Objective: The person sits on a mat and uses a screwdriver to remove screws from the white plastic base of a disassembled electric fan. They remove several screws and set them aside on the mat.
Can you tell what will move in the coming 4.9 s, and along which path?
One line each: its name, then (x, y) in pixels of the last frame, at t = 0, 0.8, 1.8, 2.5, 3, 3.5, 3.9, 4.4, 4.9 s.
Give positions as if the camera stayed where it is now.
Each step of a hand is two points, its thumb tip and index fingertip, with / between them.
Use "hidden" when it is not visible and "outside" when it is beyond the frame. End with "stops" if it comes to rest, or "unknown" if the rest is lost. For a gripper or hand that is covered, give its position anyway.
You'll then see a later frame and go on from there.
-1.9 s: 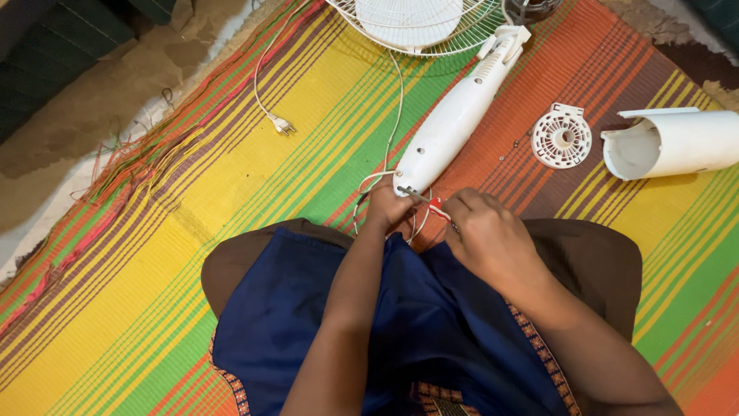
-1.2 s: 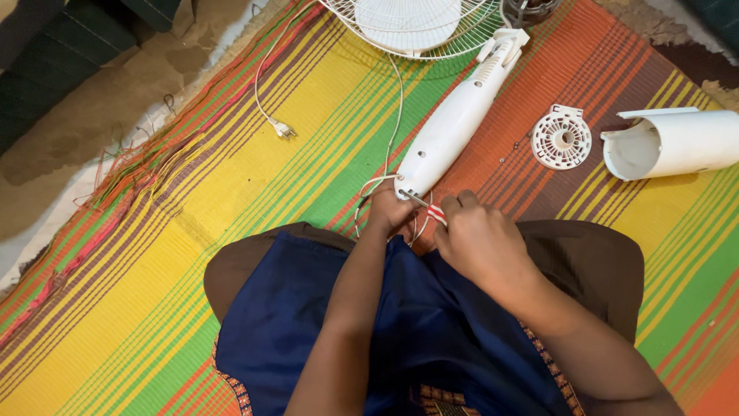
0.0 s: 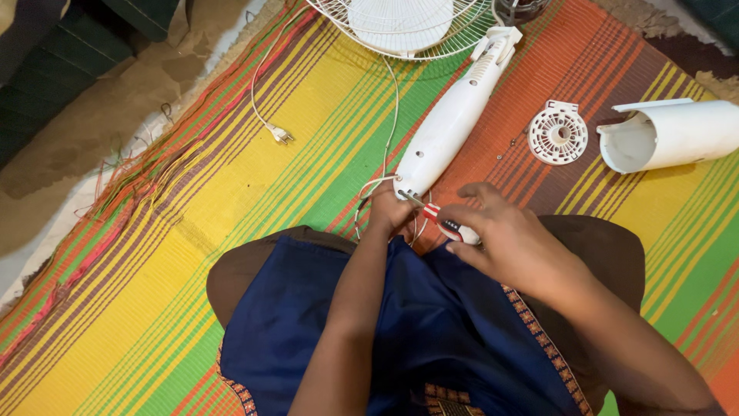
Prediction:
screwdriver with stars-and-stripes handle: (436, 216) (436, 201) (443, 207) (447, 210) (450, 212) (455, 219) (454, 221) (449, 228) (440, 232)
left hand: (421, 198)/(409, 182) (420, 198)/(410, 186) (423, 197)/(410, 181) (419, 199)/(389, 178) (423, 203)/(383, 179) (457, 230)/(456, 205) (459, 241)/(450, 207) (453, 236)/(447, 215) (454, 232)/(433, 215)
right hand: (452, 244)/(443, 213) (453, 222)/(471, 200) (461, 216)/(479, 197) (466, 215)/(495, 225) (461, 212)/(485, 209) (450, 229)/(480, 214) (466, 246)/(483, 229) (470, 258)/(471, 233) (461, 275)/(463, 246)

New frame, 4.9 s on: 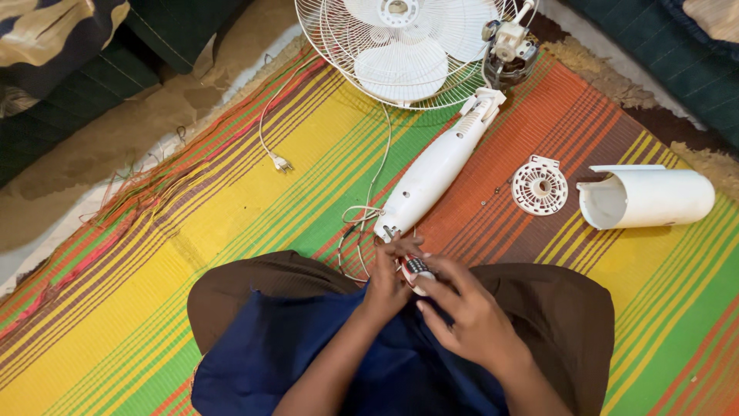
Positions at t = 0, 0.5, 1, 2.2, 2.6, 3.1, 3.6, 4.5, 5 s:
screwdriver with stars-and-stripes handle: (409, 265) (414, 268) (418, 281) (418, 279) (411, 272) (423, 259) stops
left hand: (426, 267)/(406, 249) (425, 273)/(423, 256) (432, 282)/(423, 267) (434, 282)/(425, 265) (429, 280)/(419, 254) (359, 262)/(329, 237) (389, 252)/(369, 236) (390, 252)/(376, 234) (392, 252)/(377, 234)
right hand: (421, 306)/(423, 277) (421, 298)/(436, 276) (413, 297)/(440, 289) (410, 300)/(441, 284) (427, 302)/(428, 280) (430, 273)/(457, 271) (440, 263)/(464, 269) (436, 264)/(461, 271) (435, 272)/(459, 274)

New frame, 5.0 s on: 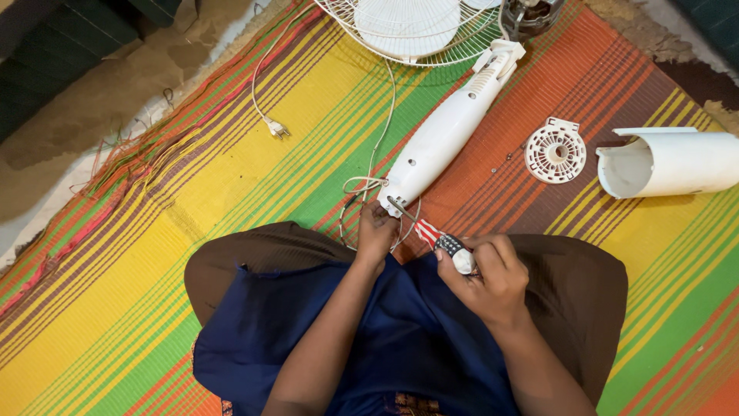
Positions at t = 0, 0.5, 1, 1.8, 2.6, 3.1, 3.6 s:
left hand: (396, 220)/(381, 201) (396, 221)/(381, 202) (395, 222)/(384, 201) (449, 254)/(434, 225) (444, 236)/(431, 233) (443, 239)/(433, 225) (440, 248)/(431, 234)
right hand: (440, 250)/(467, 253) (442, 247)/(469, 255) (442, 248)/(468, 255) (441, 242)/(465, 250) (431, 238)/(452, 241) (431, 252)/(459, 241) (434, 262)/(445, 244)

